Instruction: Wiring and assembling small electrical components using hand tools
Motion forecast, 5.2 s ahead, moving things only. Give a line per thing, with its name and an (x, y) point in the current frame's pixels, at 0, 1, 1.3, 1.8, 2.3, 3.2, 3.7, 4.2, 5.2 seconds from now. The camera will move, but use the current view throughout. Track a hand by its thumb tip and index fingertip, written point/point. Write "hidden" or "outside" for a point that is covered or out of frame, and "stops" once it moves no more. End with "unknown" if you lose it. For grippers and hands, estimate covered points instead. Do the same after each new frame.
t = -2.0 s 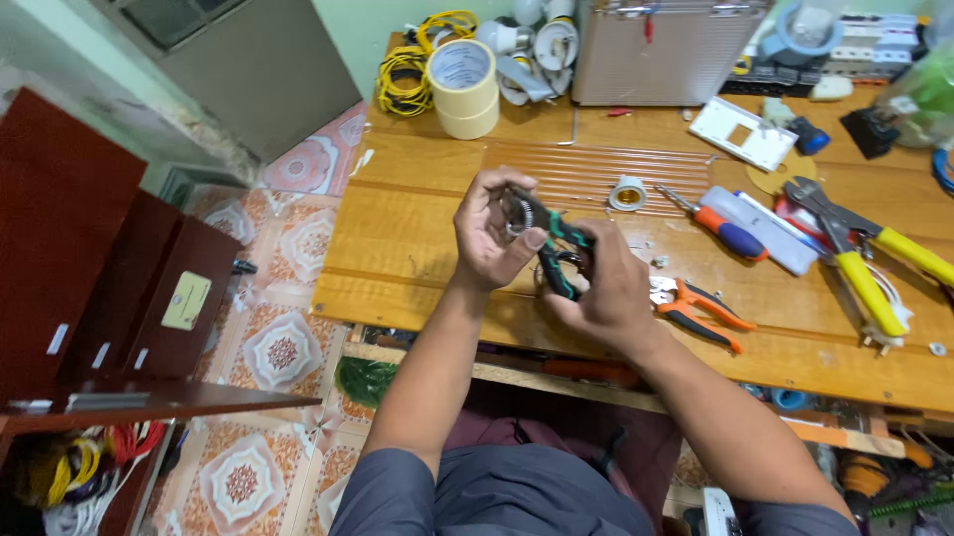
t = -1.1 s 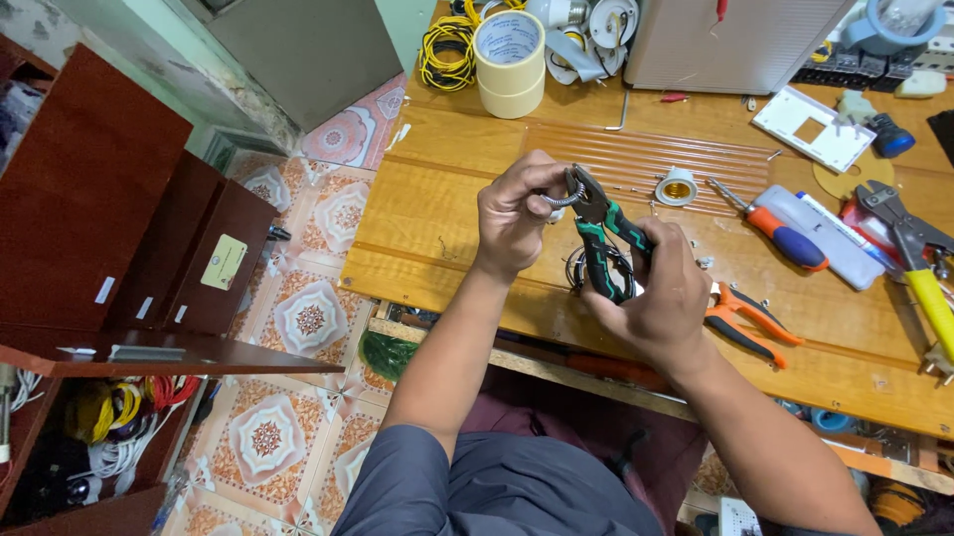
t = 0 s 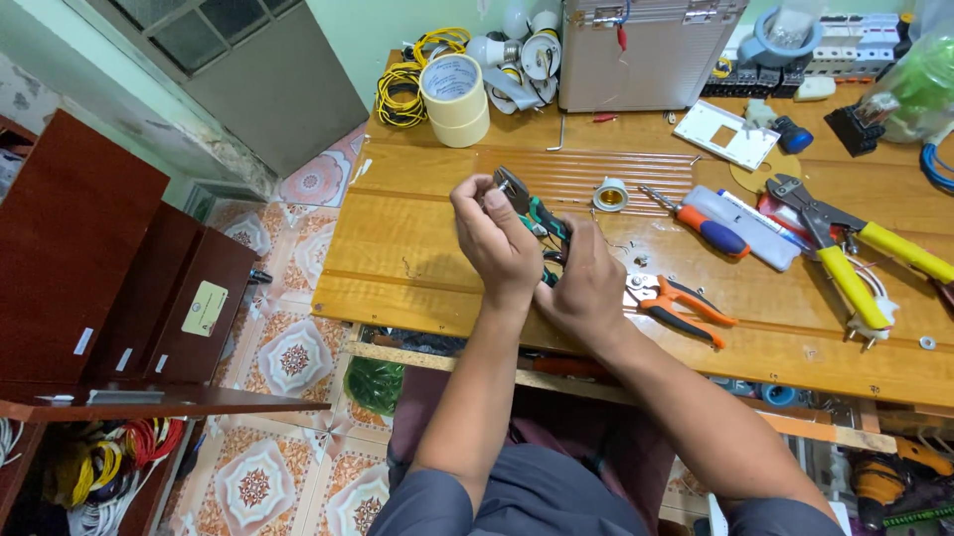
green and black pliers: (534, 219) (515, 271) (510, 277) (508, 286) (506, 292) (431, 353) (444, 390) (448, 416) (458, 385)
yellow-handled cutters: (839, 246) (839, 246) (839, 246) (839, 246) (839, 246) (839, 246) (763, 314) (661, 405) (517, 418)
white lamp socket with flexible metal neck: (499, 201) (514, 230) (514, 235) (518, 252) (524, 256) (458, 303) (474, 350) (449, 382) (466, 362)
left hand: (487, 189)/(491, 182) (457, 210)/(513, 246) (434, 222)/(524, 236) (463, 309)/(533, 259) (529, 298)/(556, 251) (438, 339)/(427, 306) (464, 396)/(468, 347) (485, 426)/(497, 398) (487, 389)/(509, 367)
right hand: (544, 263)/(562, 217) (514, 330)/(533, 258) (515, 331)/(532, 265) (503, 339)/(531, 282) (493, 364)/(539, 312) (810, 279)/(873, 241) unknown

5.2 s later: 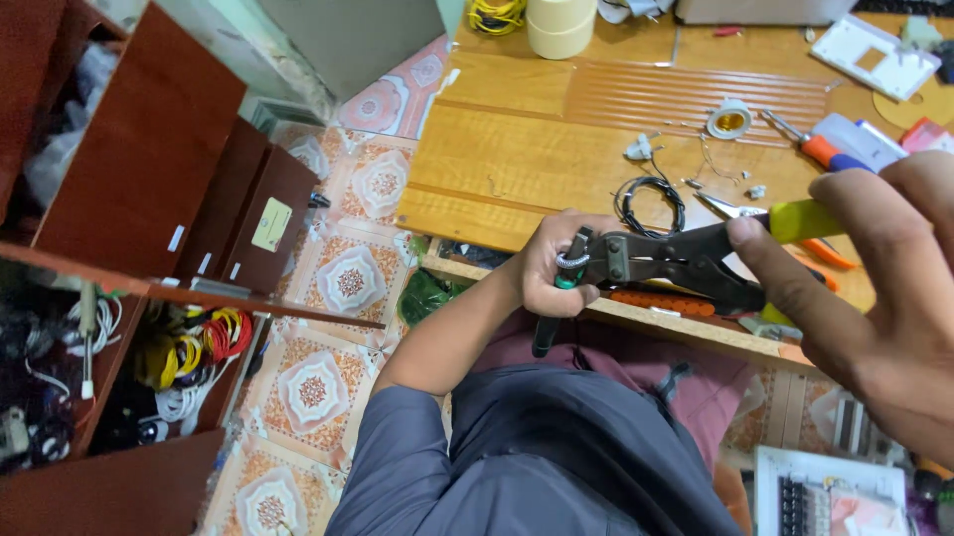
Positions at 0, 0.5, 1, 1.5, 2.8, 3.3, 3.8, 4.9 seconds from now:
green and black pliers: (562, 283) (593, 269) (594, 263) (602, 270) (588, 231) (565, 210) (623, 151) (746, 109)
yellow-handled cutters: (723, 261) (786, 149) (773, 95) (783, 130) (775, 162) (912, 151) outside outside
white lamp socket with flexible metal neck: (572, 261) (594, 258) (592, 254) (597, 261) (612, 221) (605, 216) (649, 142) (703, 50)
left hand: (592, 289)/(618, 269) (616, 276)/(633, 264) (625, 269)/(639, 251) (631, 271)/(641, 254) (616, 254)/(639, 220) (578, 238)/(613, 222) (659, 166)/(691, 124) (765, 34)/(760, 7)
right hand: (799, 258)/(744, 205) (765, 267)/(732, 212) (755, 258)/(714, 199) (762, 216)/(757, 171) (878, 246)/(900, 236) unknown

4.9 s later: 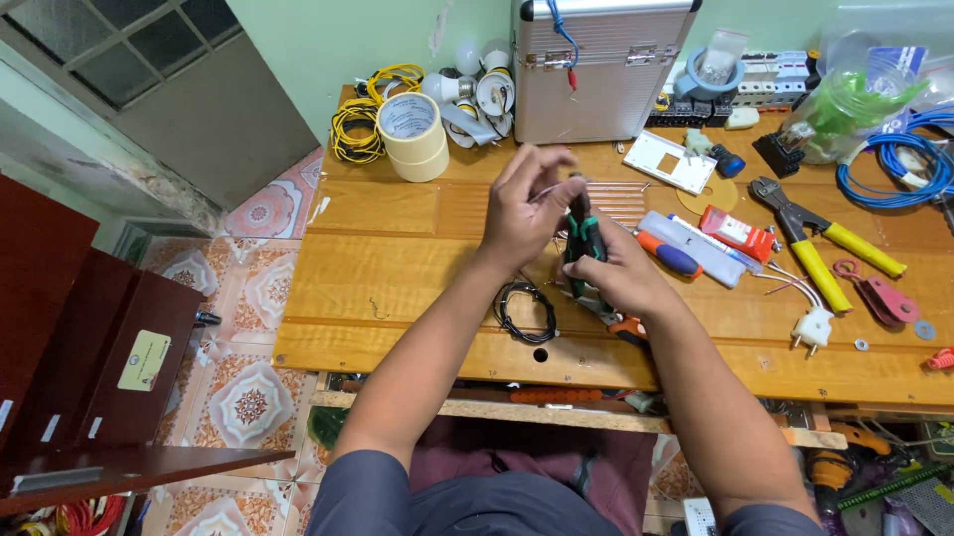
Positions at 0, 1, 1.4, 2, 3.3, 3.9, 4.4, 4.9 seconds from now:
green and black pliers: (586, 235) (620, 232) (624, 246) stops
white lamp socket with flexible metal neck: (540, 194) (516, 200) (561, 222) (553, 215) (557, 216) (553, 214) (557, 229) (559, 226)
left hand: (583, 181)/(574, 160) (541, 177)/(553, 178) (585, 214)/(592, 195) (573, 210)/(587, 194) (586, 218)/(593, 192) (580, 209)/(584, 192) (584, 217)/(588, 214) (589, 221)/(592, 225)
right hand: (562, 275)/(555, 245) (613, 247)/(626, 208) (579, 241)/(589, 201) (585, 226)/(588, 219) (588, 225)/(594, 216) (591, 221)/(594, 213) (607, 218)/(607, 214) (593, 229)/(600, 220)

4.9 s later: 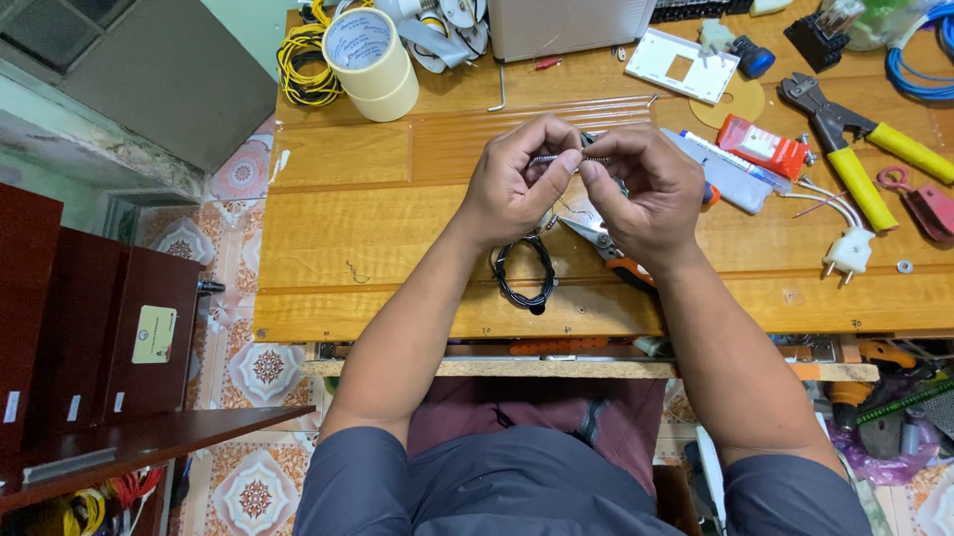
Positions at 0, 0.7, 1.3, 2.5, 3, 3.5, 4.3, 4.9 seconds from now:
white lamp socket with flexible metal neck: (543, 161) (545, 158) (555, 163) (571, 172) (571, 172) (569, 161) (552, 165) (553, 188)
right hand: (584, 161)/(593, 148) (592, 158)/(607, 146) (584, 164)/(599, 135) (601, 161)/(608, 147) (577, 158)/(576, 136) (578, 157)/(577, 141) (599, 155)/(609, 130) (591, 150)/(596, 139)

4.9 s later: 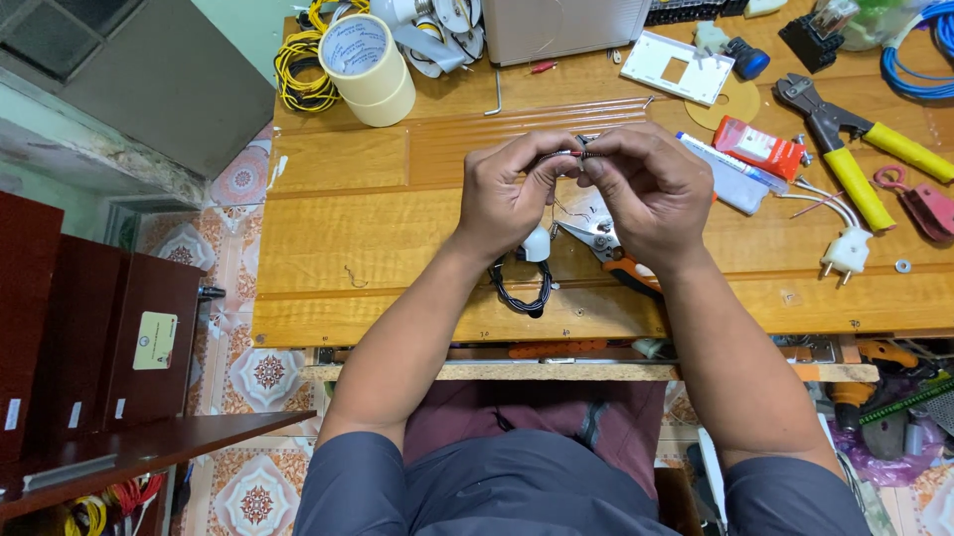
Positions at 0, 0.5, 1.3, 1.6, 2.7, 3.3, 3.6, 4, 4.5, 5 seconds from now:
white lamp socket with flexible metal neck: (549, 194) (522, 182) (496, 153) (501, 137) (523, 132) (510, 149) (539, 216) (556, 230) (556, 229) (549, 196)
left hand: (572, 151)/(582, 148) (525, 118)/(529, 117) (471, 93)/(479, 95) (450, 87)/(464, 86) (464, 95)/(491, 81) (455, 89)/(469, 90) (536, 148)/(557, 151) (563, 178)/(585, 178) (571, 174)/(590, 177) (575, 172)/(589, 174)
right hand: (586, 156)/(591, 144) (573, 163)/(572, 128) (556, 181)/(560, 179) (576, 160)/(582, 152) (629, 151)/(631, 153) (599, 170)/(603, 172) (590, 182)/(600, 141) (583, 190)/(587, 169) (587, 181)/(597, 166) (595, 176)/(606, 166)

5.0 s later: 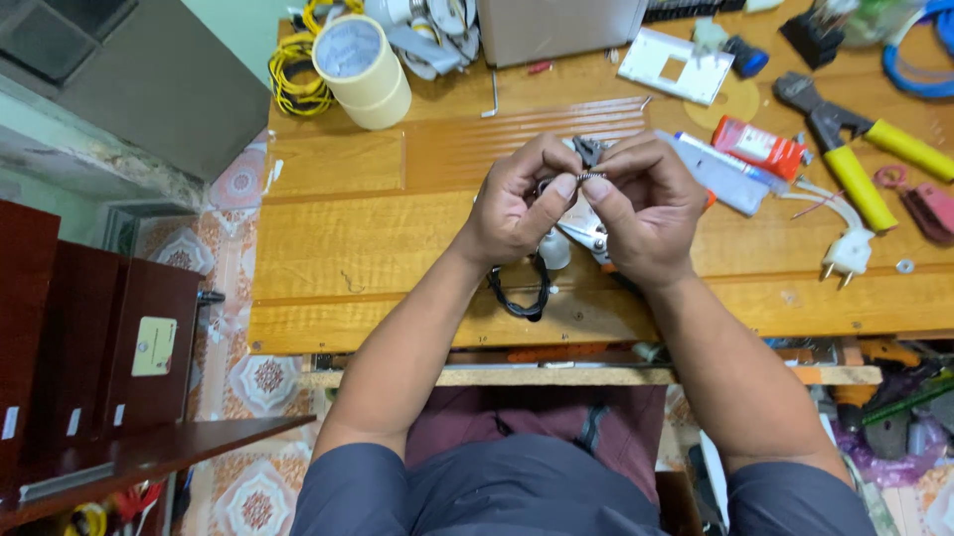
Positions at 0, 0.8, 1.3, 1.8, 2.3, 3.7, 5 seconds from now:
white lamp socket with flexible metal neck: (544, 201) (528, 196) (526, 183) (523, 194) (525, 210) stops
left hand: (570, 176)/(584, 178) (561, 168)/(572, 169) (559, 167)/(565, 172) (569, 172)/(582, 176) (572, 167)/(585, 172) (564, 152)/(580, 165) (542, 136)/(564, 162)
right hand: (590, 180)/(601, 170) (581, 166)/(588, 152) (562, 171)/(571, 174) (579, 169)/(577, 153) (583, 167)/(581, 153) (605, 153)/(597, 132) (595, 153)/(587, 138)

